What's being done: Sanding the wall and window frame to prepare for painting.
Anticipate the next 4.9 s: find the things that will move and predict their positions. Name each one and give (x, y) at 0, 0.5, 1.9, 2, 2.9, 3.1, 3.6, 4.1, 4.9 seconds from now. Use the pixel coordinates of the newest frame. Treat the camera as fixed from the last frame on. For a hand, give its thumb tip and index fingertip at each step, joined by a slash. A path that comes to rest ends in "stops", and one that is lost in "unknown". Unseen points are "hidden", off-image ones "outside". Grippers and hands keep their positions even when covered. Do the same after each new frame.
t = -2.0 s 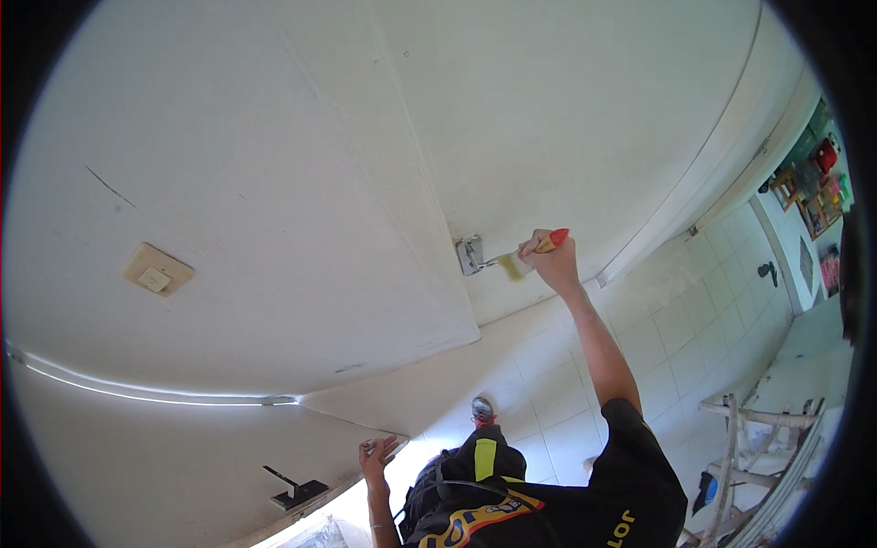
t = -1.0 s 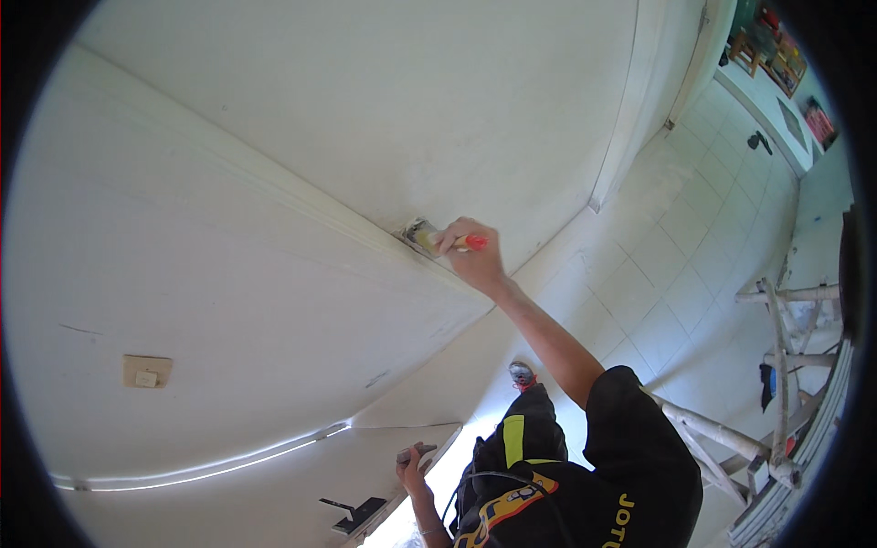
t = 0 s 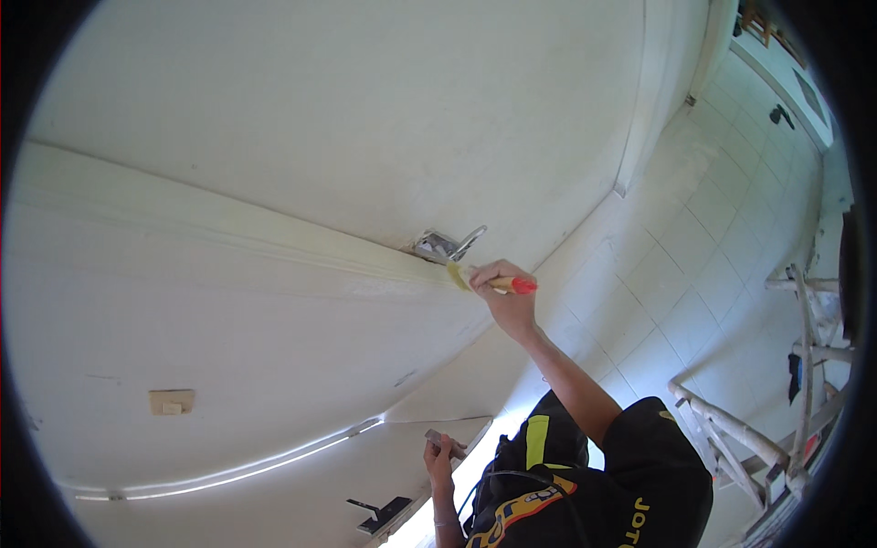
paintbrush with red-tipped wooden handle: (491, 281) (496, 327) (420, 497) (424, 505) (373, 453) (359, 443) (353, 444) (340, 449) (74, 476)
folded gray sandpaper: (445, 444) (446, 442) (456, 476) (450, 481) hidden hidden hidden hidden hidden
white door with dark lever handle: (295, 500) (295, 500) (295, 500) (295, 500) outside outside outside outside outside
left hand: (444, 436)/(449, 439) (449, 428)/(451, 430) (456, 512)/(447, 502) (456, 519)/(450, 509) (400, 462)/(402, 455) (391, 450)/(388, 444) (379, 442)/(377, 436) (360, 441)/(355, 439) unknown
right hand: (479, 280)/(478, 286) (494, 322)/(496, 326) (442, 475)/(440, 471) (441, 483)/(440, 481) (401, 414)/(405, 417) (391, 392)/(401, 398) (391, 402)/(403, 401) (378, 415)/(387, 410) (404, 404)/(401, 398)

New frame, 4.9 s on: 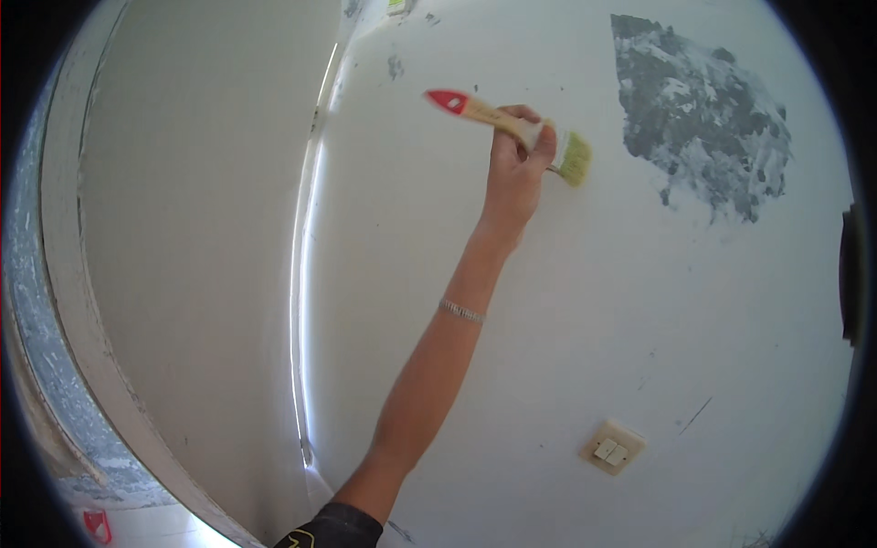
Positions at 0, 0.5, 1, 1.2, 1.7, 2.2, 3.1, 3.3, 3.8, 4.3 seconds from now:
paintbrush with red-tipped wooden handle: (513, 127) (408, 141) (380, 136) (375, 140) (376, 96) (404, 100) (439, 80) (518, 76) (400, 226) (401, 423)
left hand: (555, 131)/(538, 117) (431, 138)/(413, 132) (407, 125)/(391, 125) (404, 127)/(386, 126) (393, 105)/(379, 96) (430, 90)/(416, 88) (470, 71)/(453, 70) (539, 69)/(524, 63) (412, 215)/(399, 214) (409, 412)/(405, 412)

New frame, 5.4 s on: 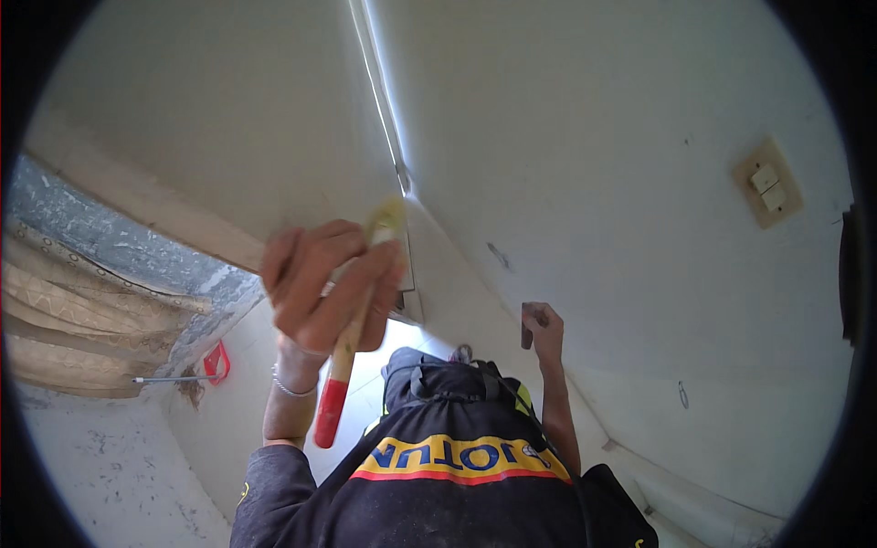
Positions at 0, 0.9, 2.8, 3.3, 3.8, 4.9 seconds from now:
paintbrush with red-tipped wooden handle: (358, 315) (219, 292) (126, 252) (176, 130) (264, 71) hidden
folded gray sandpaper: (530, 323) (536, 315) outside hidden hidden hidden
white door with dark lever handle: (233, 130) (224, 174) (178, 62) (173, 7) stops
left hand: (394, 265)/(392, 264) (227, 240)/(223, 247) (113, 240)/(110, 234) (154, 136)/(150, 126) (282, 53)/(293, 41) (283, 38)/(295, 36)
right hand: (526, 318)/(524, 313) (533, 307)/(532, 299) (489, 6)/outside unknown

